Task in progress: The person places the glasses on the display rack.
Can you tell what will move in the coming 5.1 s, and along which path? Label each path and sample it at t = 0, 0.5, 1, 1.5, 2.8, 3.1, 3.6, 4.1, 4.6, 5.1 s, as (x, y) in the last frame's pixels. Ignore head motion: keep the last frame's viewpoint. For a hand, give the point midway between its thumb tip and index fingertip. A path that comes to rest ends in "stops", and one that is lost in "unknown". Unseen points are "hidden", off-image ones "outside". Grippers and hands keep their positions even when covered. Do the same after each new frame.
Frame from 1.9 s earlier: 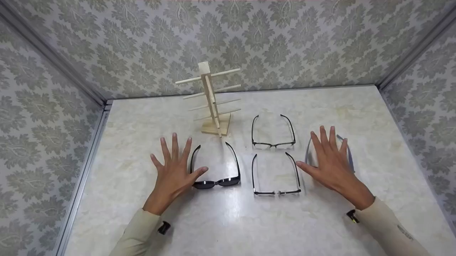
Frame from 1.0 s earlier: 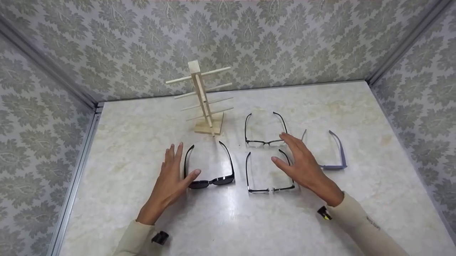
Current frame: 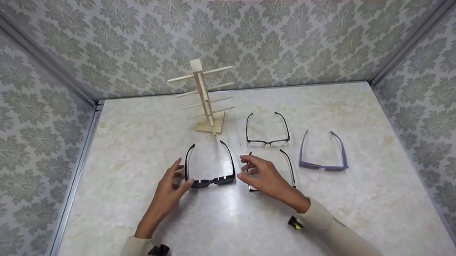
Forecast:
black sunglasses: (212, 181) (211, 181) (212, 180) (216, 168) (215, 141) (214, 137) (213, 133) (216, 132) stops
left hand: (183, 166) (187, 171) (187, 170) (190, 159) (189, 133) (188, 130) (187, 124) (190, 124) stops
right hand: (235, 165) (226, 167) (228, 165) (232, 154) (229, 125) (228, 122) (227, 118) (229, 116) (231, 114) (230, 112)

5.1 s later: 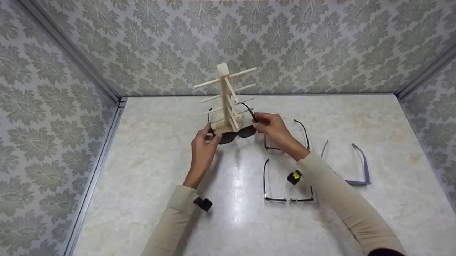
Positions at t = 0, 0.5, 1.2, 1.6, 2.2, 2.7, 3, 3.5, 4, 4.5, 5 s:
left hand: (211, 126) (209, 125) (203, 133) (209, 148) (236, 170) (250, 178) (255, 179) (263, 181) (266, 184) (266, 185) (262, 185)
right hand: (250, 117) (248, 122) (260, 125) (276, 139) (299, 164) (311, 179) (311, 182) (304, 182) (301, 187) stops

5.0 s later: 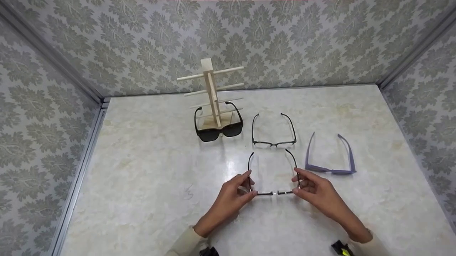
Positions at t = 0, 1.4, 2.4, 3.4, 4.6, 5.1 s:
black-framed clear glasses: (275, 193) (254, 170) (242, 161) (232, 152) (226, 142) (224, 135)
left hand: (251, 179) (228, 158) (217, 152) (206, 141) (199, 133) (198, 126)
right hand: (289, 178) (269, 154) (257, 143) (248, 134) (240, 124) (239, 117)

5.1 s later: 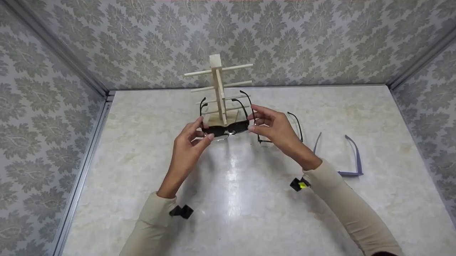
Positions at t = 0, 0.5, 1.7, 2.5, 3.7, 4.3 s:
black-framed clear glasses: (230, 133) (227, 126) (225, 119) stops
left hand: (204, 124) (201, 117) (199, 110) (200, 110) (199, 135) (216, 149)
right hand: (246, 115) (243, 109) (239, 104) (239, 106) (269, 118) (285, 134)

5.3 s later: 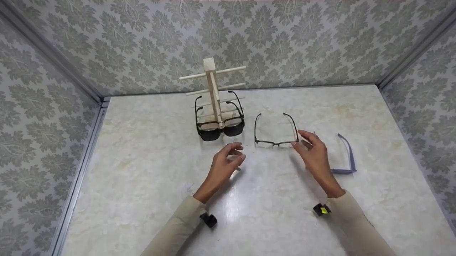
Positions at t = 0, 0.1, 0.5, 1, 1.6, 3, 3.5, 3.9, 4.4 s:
left hand: (239, 148) (241, 147) (248, 141) (255, 137) (255, 137) (253, 136) (254, 136) stops

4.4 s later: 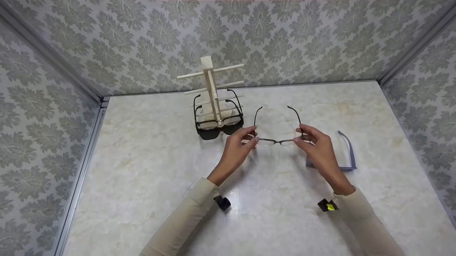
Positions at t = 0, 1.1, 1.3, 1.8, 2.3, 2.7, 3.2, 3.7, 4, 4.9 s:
thin half-rim glasses: (278, 142) (279, 138) (279, 137) (277, 136) (274, 136) (272, 136) (269, 135) (265, 135) (263, 135) (254, 134)
left hand: (254, 131) (253, 127) (253, 127) (250, 125) (246, 124) (243, 124) (238, 122) (234, 122) (232, 123) (220, 123)
right hand: (292, 131) (295, 125) (295, 124) (295, 122) (293, 121) (291, 121) (287, 119) (284, 120) (284, 120) (275, 117)

